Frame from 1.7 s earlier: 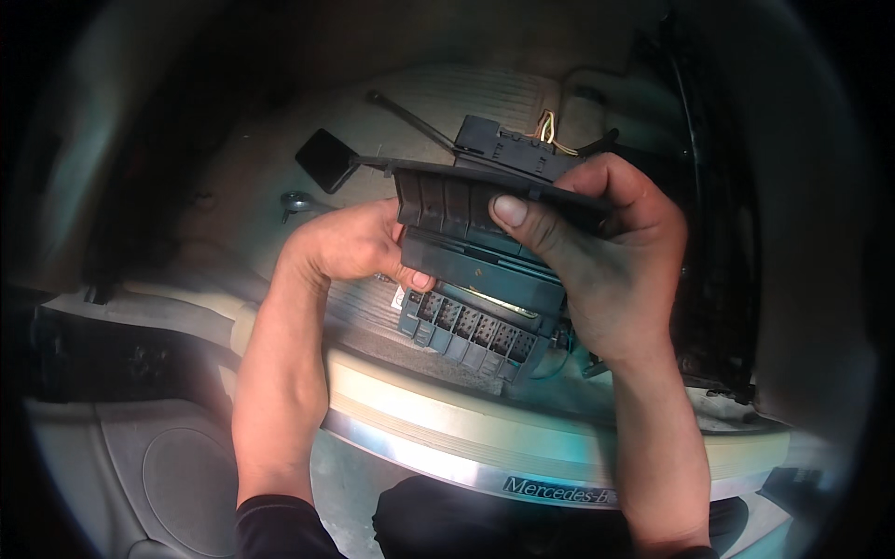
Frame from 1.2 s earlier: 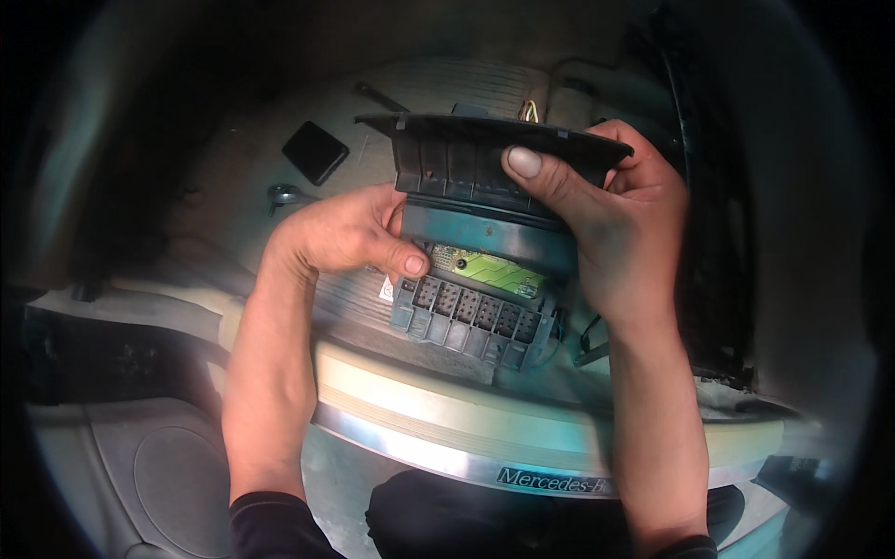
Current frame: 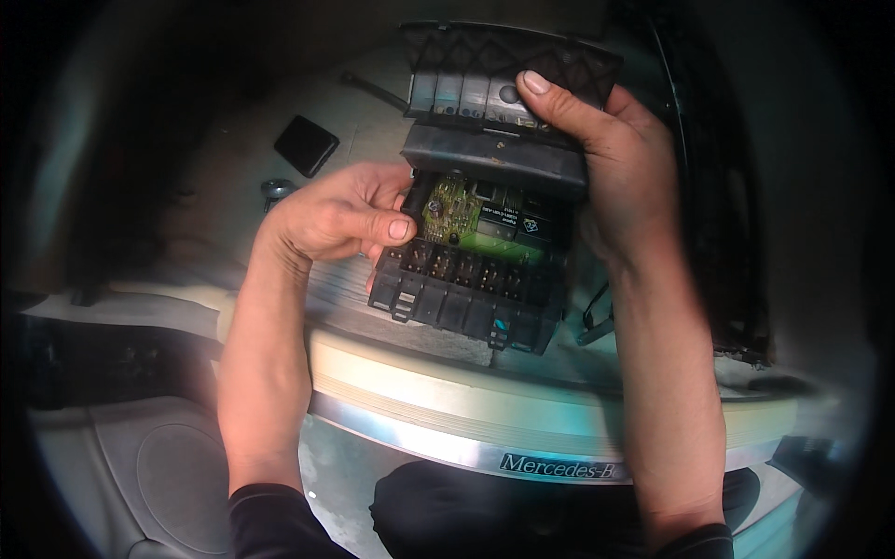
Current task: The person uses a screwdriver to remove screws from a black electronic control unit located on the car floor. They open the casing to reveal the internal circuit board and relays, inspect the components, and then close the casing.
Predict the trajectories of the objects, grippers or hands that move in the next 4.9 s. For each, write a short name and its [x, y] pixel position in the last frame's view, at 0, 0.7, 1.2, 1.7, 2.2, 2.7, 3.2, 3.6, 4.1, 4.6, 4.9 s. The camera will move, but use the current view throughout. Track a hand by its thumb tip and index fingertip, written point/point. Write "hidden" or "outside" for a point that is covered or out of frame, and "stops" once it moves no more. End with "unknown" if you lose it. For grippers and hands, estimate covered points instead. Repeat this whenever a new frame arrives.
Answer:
black electronic control unit with green circuit board: [482, 224] [495, 221] [490, 223] [491, 226] [497, 223] [499, 226] [498, 226] [499, 224] [495, 211] stops
left hand: [408, 234]/[439, 204] [426, 265]/[450, 214] [416, 272]/[442, 216] [420, 270]/[442, 228] [429, 276]/[444, 242] [422, 281]/[441, 251] [422, 289]/[451, 231] [427, 291]/[455, 232] [438, 278]/[458, 201] [431, 278]/[447, 170] [435, 269]/[447, 182]

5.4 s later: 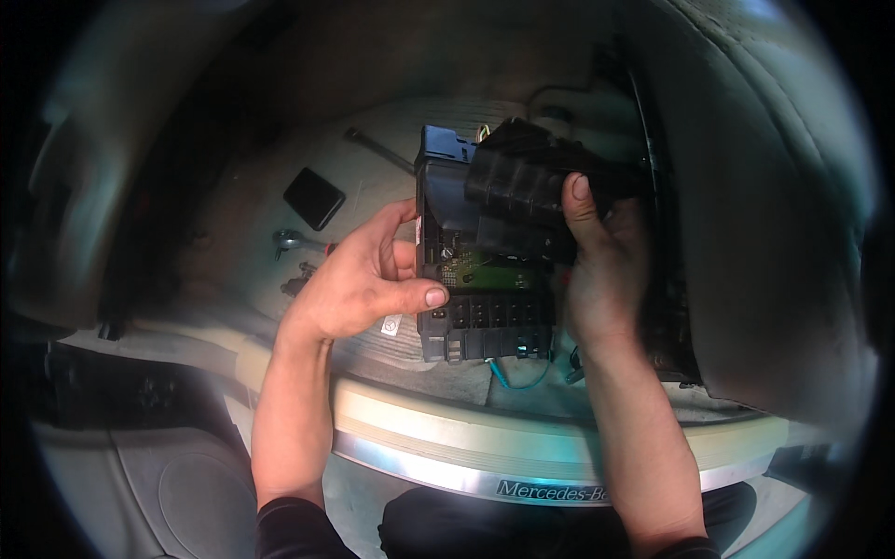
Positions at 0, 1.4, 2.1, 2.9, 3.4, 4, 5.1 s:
black electronic control unit with green circuit board: [489, 249] [441, 253] [446, 264] [471, 235] [466, 240] [492, 238] [489, 253]
left hand: [452, 296]/[433, 208] [381, 161]/[408, 161] [408, 176]/[421, 191] [440, 217]/[467, 186] [438, 235]/[478, 202] [441, 288]/[482, 235] [437, 291]/[447, 223]
right hand: [570, 173]/[576, 169] [510, 309]/[496, 278] [509, 323]/[491, 248] [453, 258]/[523, 196] [462, 266]/[524, 204] [473, 248]/[533, 210] [574, 208]/[498, 196]

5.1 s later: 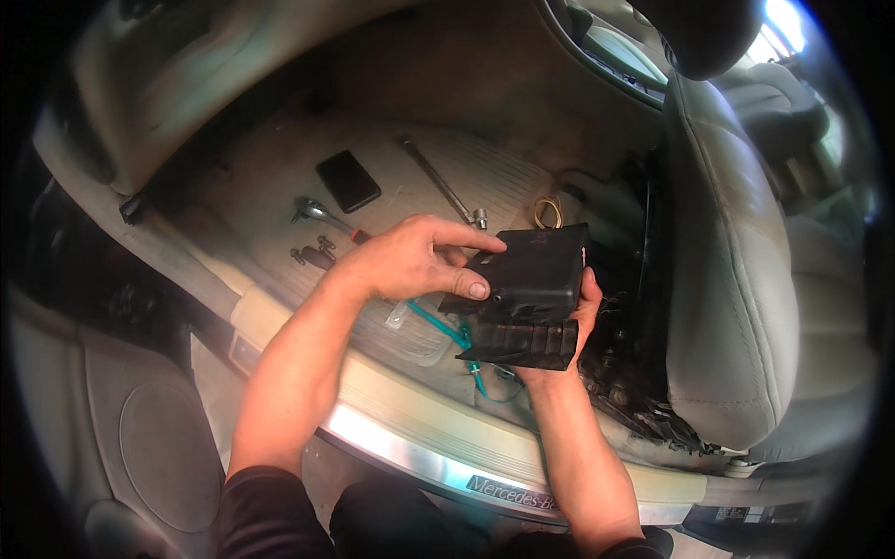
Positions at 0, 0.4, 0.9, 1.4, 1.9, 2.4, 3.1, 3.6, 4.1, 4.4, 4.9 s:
black electronic control unit with green circuit board: [526, 282] [504, 295] [492, 272] [495, 275] [507, 294] [508, 294] [499, 297] [498, 298] [489, 283] [494, 282] [527, 243]
left hand: [486, 298]/[498, 250] [486, 276]/[483, 237] [456, 224]/[465, 212] [466, 247]/[487, 217] [487, 329]/[499, 243] [510, 315]/[500, 229] [505, 312]/[498, 222] [499, 309]/[499, 225] [476, 325]/[498, 225] [487, 320]/[499, 221] [528, 285]/[544, 187]
right hand: [593, 270]/[543, 244] [552, 299]/[514, 267] [532, 314]/[518, 266] [511, 314]/[515, 274] [544, 263]/[512, 246] [526, 274]/[520, 238] [517, 280]/[523, 237] [519, 280]/[530, 238] [558, 265]/[529, 242] [537, 278]/[521, 252] [557, 251]/[536, 262]

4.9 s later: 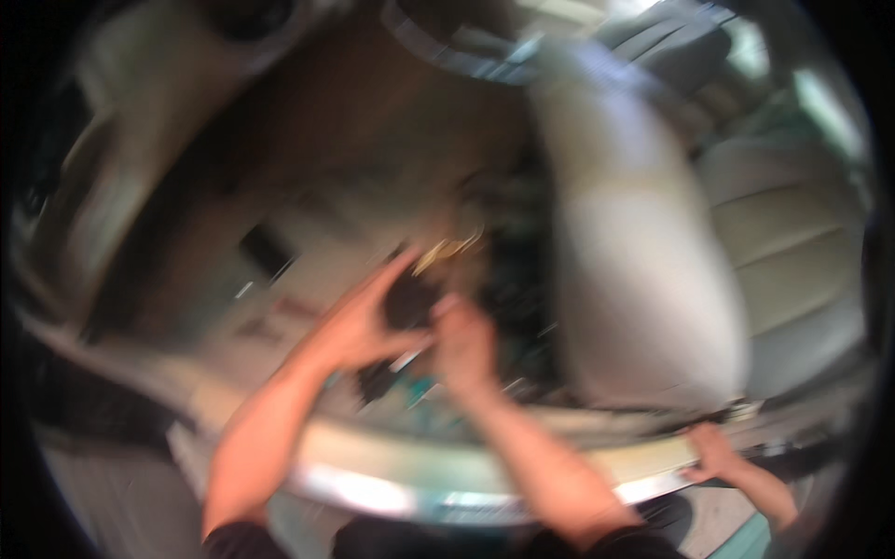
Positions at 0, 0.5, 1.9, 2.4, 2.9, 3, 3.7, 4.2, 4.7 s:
black electronic control unit with green circuit board: [410, 307] [364, 359] [351, 356] [364, 353] [383, 350] [396, 348] [377, 355] [376, 343] [374, 340]
left hand: [419, 346]/[410, 252] [370, 379]/[373, 317] [351, 274]/[378, 295] [351, 280]/[364, 290] [366, 402]/[376, 329] [363, 405]/[380, 342] [336, 390]/[347, 361] [338, 369]/[344, 350] [345, 376]/[344, 353]
right hand: [440, 306]/[429, 320] [391, 344]/[390, 329] [361, 437]/[367, 326] [412, 330]/[391, 329] [384, 326]/[408, 340] [377, 335]/[412, 336] [366, 346]/[391, 336] [360, 348]/[397, 341] [356, 355]/[390, 334]

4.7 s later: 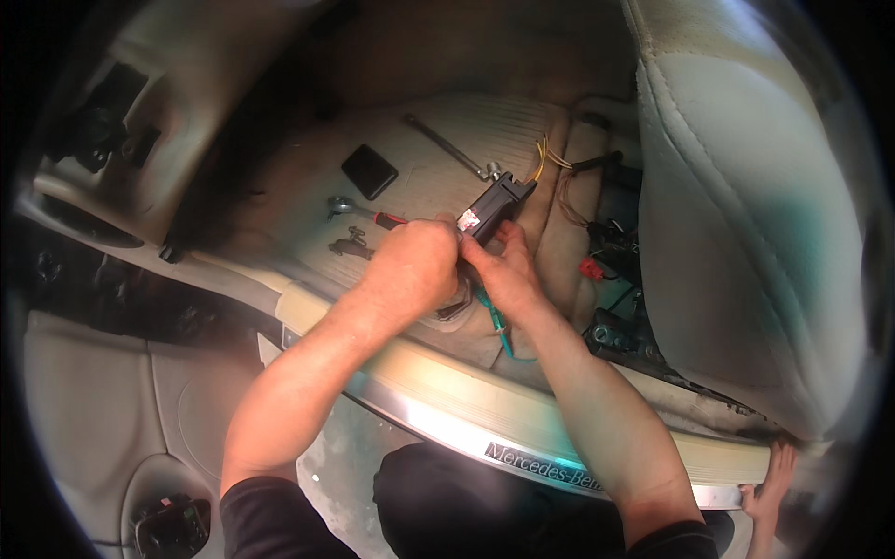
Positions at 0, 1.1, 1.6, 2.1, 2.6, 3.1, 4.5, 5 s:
black electronic control unit with green circuit board: [480, 224] [470, 232] [472, 232] [494, 248] [494, 257] [496, 237] [509, 210] [515, 208]
flat black plastic casing cover: hidden hidden [452, 228] [417, 234] [366, 227] [380, 228] [378, 200] [378, 200]
left hand: [440, 261]/[443, 236] [408, 271]/[422, 232] [436, 269]/[427, 232] [462, 268]/[451, 253] [426, 253]/[421, 247] [374, 223]/[380, 225] [453, 138]/[475, 172] [448, 142]/[476, 167]
right hand: [456, 238]/[504, 220] [458, 236]/[499, 221] [464, 236]/[489, 223] [472, 253]/[495, 229] [499, 278]/[498, 249] [523, 273]/[510, 229] [551, 221]/[537, 199] [586, 206]/[543, 186]

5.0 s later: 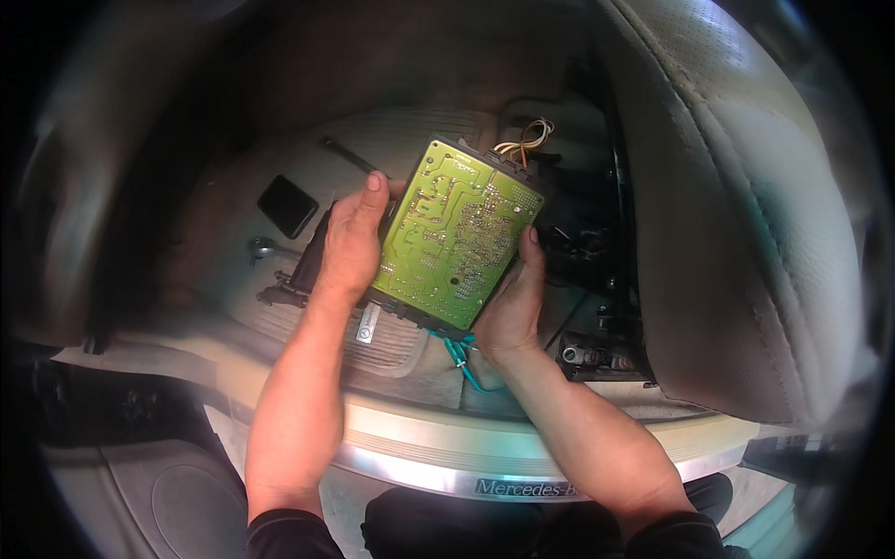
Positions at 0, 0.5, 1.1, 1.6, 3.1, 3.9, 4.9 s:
black electronic control unit with green circuit board: [456, 235] [456, 237] [460, 238] [456, 236] [452, 222] [455, 220] [438, 227]
left hand: [374, 171]/[405, 192] [379, 177]/[404, 190] [386, 177]/[408, 189] [385, 174]/[412, 188] [410, 256]/[397, 221] [415, 258]/[400, 244] [373, 221]/[361, 227]
right hand: [537, 225]/[483, 206] [537, 230]/[494, 206] [501, 240]/[490, 216] [519, 232]/[489, 212] [461, 261]/[466, 221] [463, 260]/[480, 215] [444, 266]/[444, 233]

